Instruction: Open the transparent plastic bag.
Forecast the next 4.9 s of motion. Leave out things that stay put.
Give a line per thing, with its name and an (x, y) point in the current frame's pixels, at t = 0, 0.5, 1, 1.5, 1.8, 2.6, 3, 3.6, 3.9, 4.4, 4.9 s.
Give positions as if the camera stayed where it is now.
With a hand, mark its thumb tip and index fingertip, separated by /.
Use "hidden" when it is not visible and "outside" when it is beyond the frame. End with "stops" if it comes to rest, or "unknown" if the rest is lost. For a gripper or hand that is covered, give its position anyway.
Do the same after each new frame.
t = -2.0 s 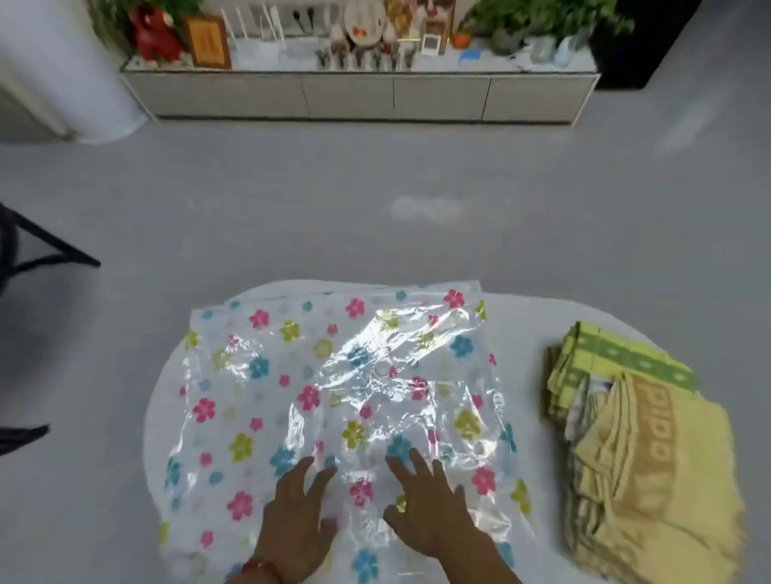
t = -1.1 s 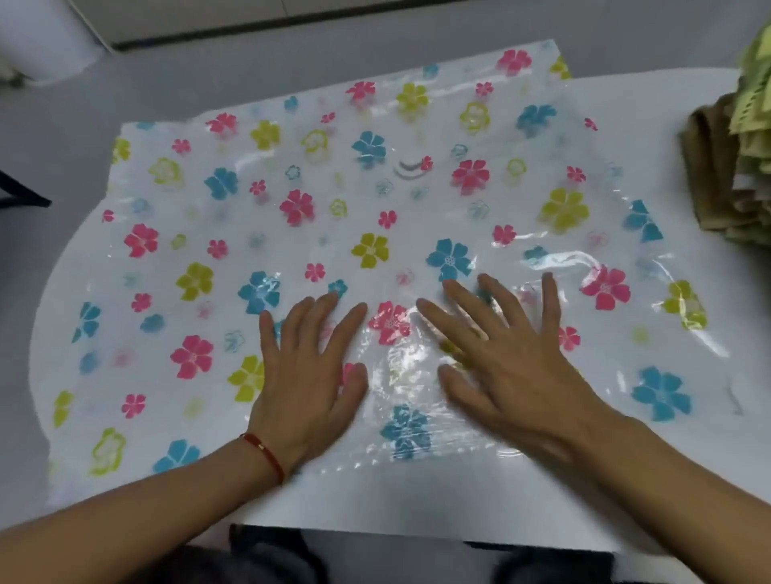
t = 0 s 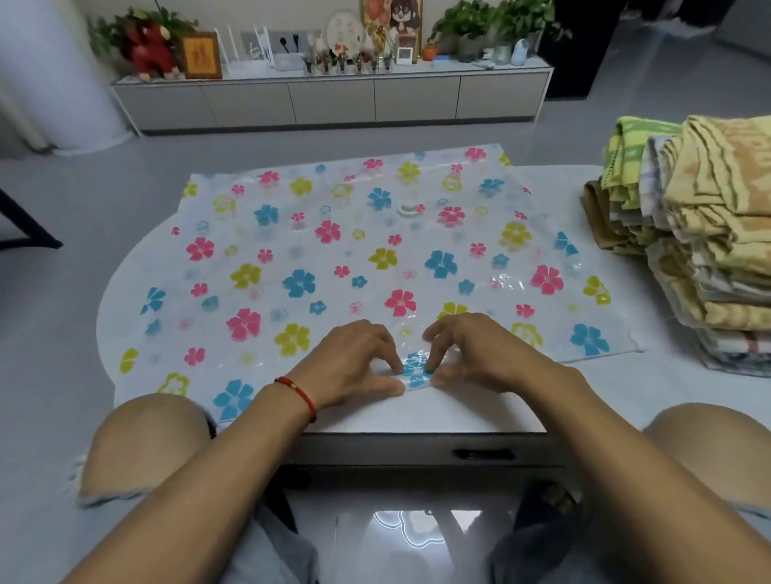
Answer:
clear floral plastic bag: (361, 265) (359, 268) (360, 260) (362, 255) (365, 254) (365, 256) (365, 256) (336, 262) (341, 265) (344, 263) (339, 257)
left hand: (408, 382)/(403, 366) (406, 373)/(402, 374) (400, 362)/(400, 365) (399, 328)/(397, 333) (411, 332)/(408, 318) (370, 322)/(395, 326) (406, 356)/(412, 300) (405, 359)/(398, 273) (406, 353)/(388, 261) (401, 353)/(381, 257) (392, 353)/(371, 257)
right hand: (431, 375)/(424, 370) (430, 375)/(433, 376) (426, 358)/(431, 362) (409, 325)/(405, 350) (413, 329)/(409, 349) (416, 357)/(426, 381) (423, 347)/(419, 318) (469, 321)/(446, 284) (498, 368)/(519, 300) (533, 353)/(543, 296) (577, 328)/(605, 284)

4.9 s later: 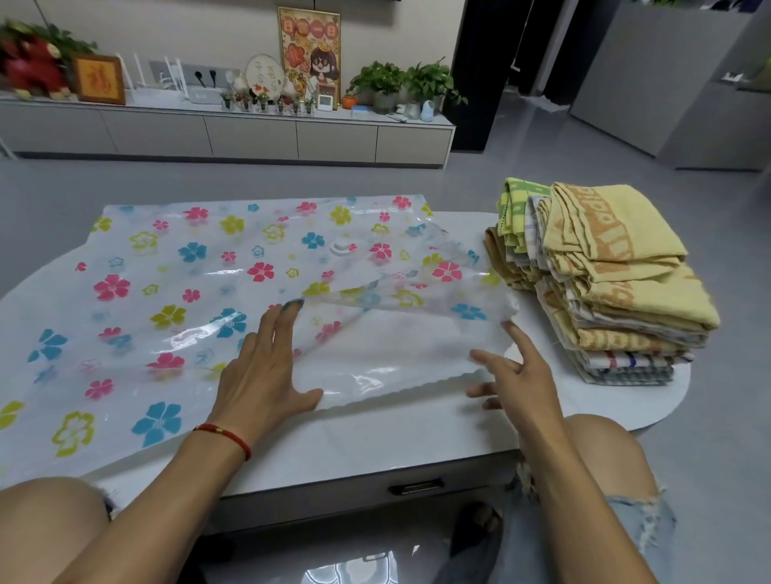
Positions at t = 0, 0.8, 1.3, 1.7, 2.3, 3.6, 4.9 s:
clear floral plastic bag: (265, 301) (290, 303) (299, 300) (302, 309) (316, 310) (327, 303) (278, 307)
left hand: (323, 396)/(299, 302) (266, 348)/(277, 340) (273, 368)/(290, 344) (230, 319)/(252, 325) (180, 315)/(205, 308) (270, 306)/(306, 281) (337, 270)/(339, 169)
right hand: (487, 358)/(506, 318) (322, 402)/(315, 399) (285, 388)/(274, 389) (281, 423)/(279, 421) (262, 447)/(260, 450) (337, 373)/(362, 332) (583, 237)/(579, 226)

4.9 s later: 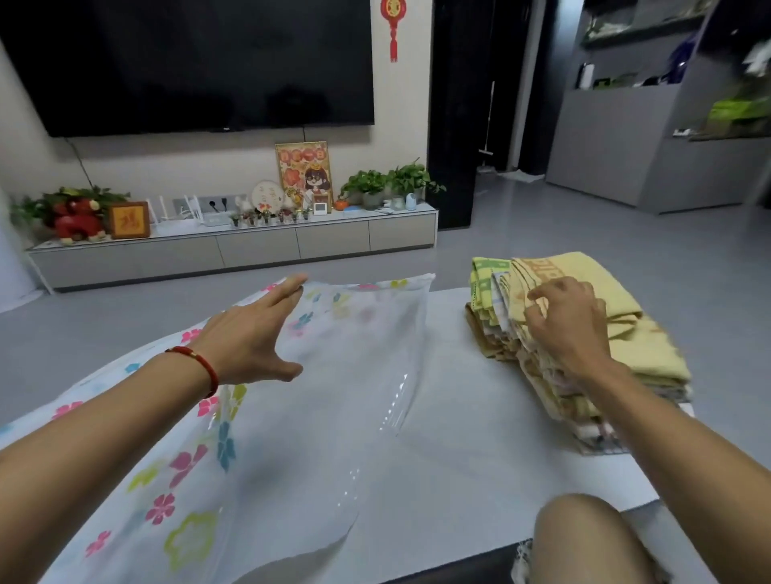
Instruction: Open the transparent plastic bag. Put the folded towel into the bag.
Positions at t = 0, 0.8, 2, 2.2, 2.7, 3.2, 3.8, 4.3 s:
clear floral plastic bag: (253, 415) (253, 420) (241, 418) (234, 403) (239, 391) (236, 409) (266, 401) (218, 446)
yellow towel with orange lettering: (576, 289) (557, 288) (337, 353) (318, 341) (307, 327) stops
white towel with red, blue and brown stripes: hidden hidden (480, 299) (480, 299) (480, 299) (480, 299) (551, 303) (443, 367)
left hand: (307, 371)/(303, 282) (311, 384)/(304, 297) (261, 350)/(296, 268) (259, 357)/(295, 278) (261, 358)/(293, 278) (290, 346)/(298, 266) (300, 345)/(312, 277) (271, 371)/(279, 350)
right hand: (537, 308)/(533, 298) (580, 295)/(596, 281) (337, 364)/(339, 349) (328, 351)/(321, 336) (322, 346)/(322, 326) (423, 364)/(412, 365) (582, 299)/(582, 290) (463, 329)/(444, 316)

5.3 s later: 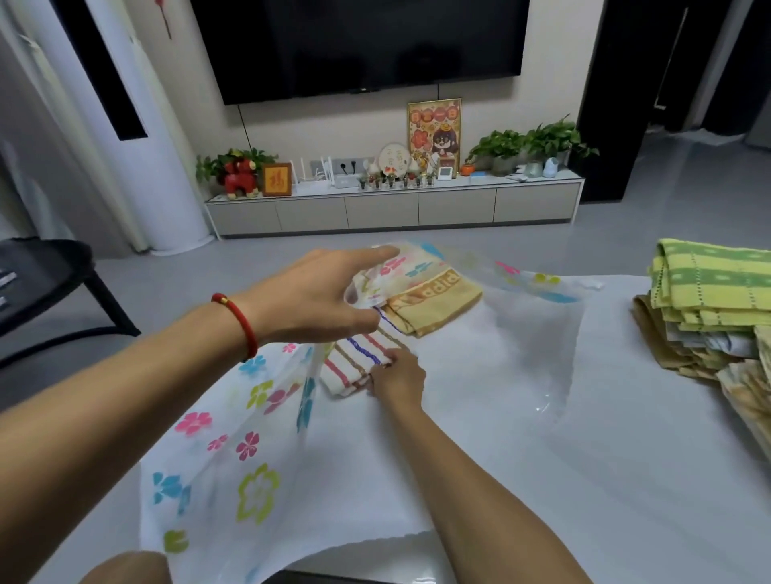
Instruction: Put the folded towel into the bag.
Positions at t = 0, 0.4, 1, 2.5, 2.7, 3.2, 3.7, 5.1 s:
clear floral plastic bag: (349, 397) (351, 397) (407, 400) (373, 428) (379, 419) (373, 404) (369, 398) (386, 425)
yellow towel with orange lettering: outside outside outside (415, 451) (337, 455) (283, 418) (268, 399) hidden
left hand: (382, 307)/(402, 233) (398, 327)/(425, 250) (483, 323)/(493, 250) (360, 425)/(399, 303) (334, 413)/(383, 278) (307, 436)/(348, 274) (298, 422)/(336, 265) (469, 358)/(478, 268)
right hand: (382, 370)/(381, 358) (398, 382)/(381, 368) outside (417, 436)/(407, 396) (331, 445)/(330, 401) (254, 446)/(257, 425) (272, 438)/(262, 421) outside

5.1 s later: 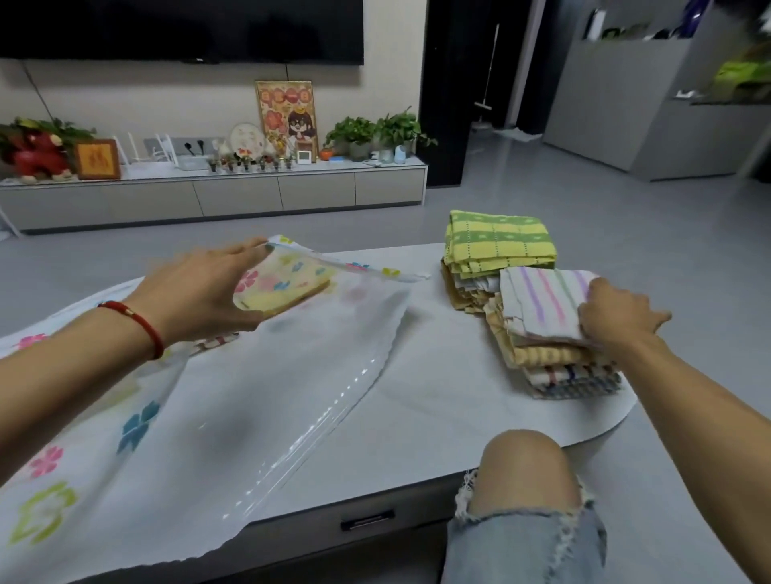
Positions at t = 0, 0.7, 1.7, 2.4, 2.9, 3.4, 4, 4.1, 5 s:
clear floral plastic bag: (193, 385) (190, 385) (177, 312) (179, 366) (192, 374) (162, 389) (132, 380) (133, 371) (149, 353)
white towel with pink and purple stripes: (548, 303) (538, 309) (273, 265) (270, 280) stops
yellow towel with brown lettered bands: (548, 354) (548, 354) (548, 354) (548, 354) (551, 322) (520, 334) (191, 352) (177, 296) (196, 304)
left hand: (272, 314)/(275, 235) (274, 304)/(272, 222) (212, 227)/(221, 149) (256, 287)/(271, 234) (261, 304)/(267, 238) (237, 343)/(239, 309) (161, 344)/(188, 205) (155, 332)/(180, 192) (171, 328)/(195, 208)
right hand: (598, 310)/(602, 297) (551, 303)/(546, 281) (281, 288)/(285, 270) (402, 336)/(388, 330) (588, 327)/(590, 306) (534, 310)/(517, 292) (251, 338)/(224, 303) (214, 308)/(205, 273) (197, 334)/(197, 307)

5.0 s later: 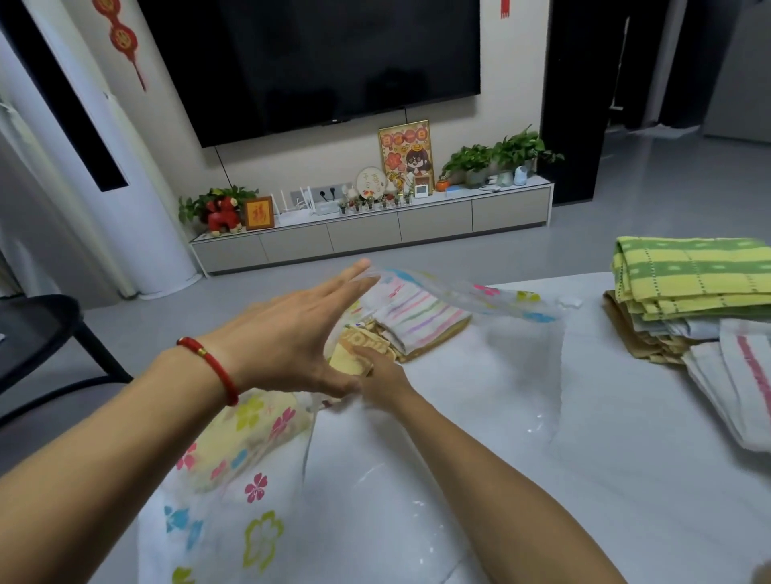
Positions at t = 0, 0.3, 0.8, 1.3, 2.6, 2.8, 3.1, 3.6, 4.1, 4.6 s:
clear floral plastic bag: (349, 415) (347, 440) (388, 421) (351, 451) (330, 408) (327, 410) (330, 422) (334, 465) (380, 439) (392, 429)
yellow towel with brown lettered bands: (358, 349) (350, 364) stops
white towel with red, blue and brown stripes: (737, 383) (737, 383) outside outside (234, 422) (255, 377) (254, 394) hidden hidden hidden
left hand: (367, 391)/(384, 269) (415, 378)/(421, 282) (463, 386)/(476, 320) (408, 471)/(404, 427) (224, 434)/(264, 270) (223, 443)/(259, 280) (231, 448)/(265, 286) (389, 435)/(422, 330) (458, 420)/(472, 343) (496, 358)/(491, 271)
right hand: (356, 377)/(354, 349) (446, 427)/(429, 419) outside outside/(752, 369) (240, 435)/(252, 400) (242, 396)/(253, 364) (225, 440)/(245, 400) (471, 469)/(453, 459) outside outside

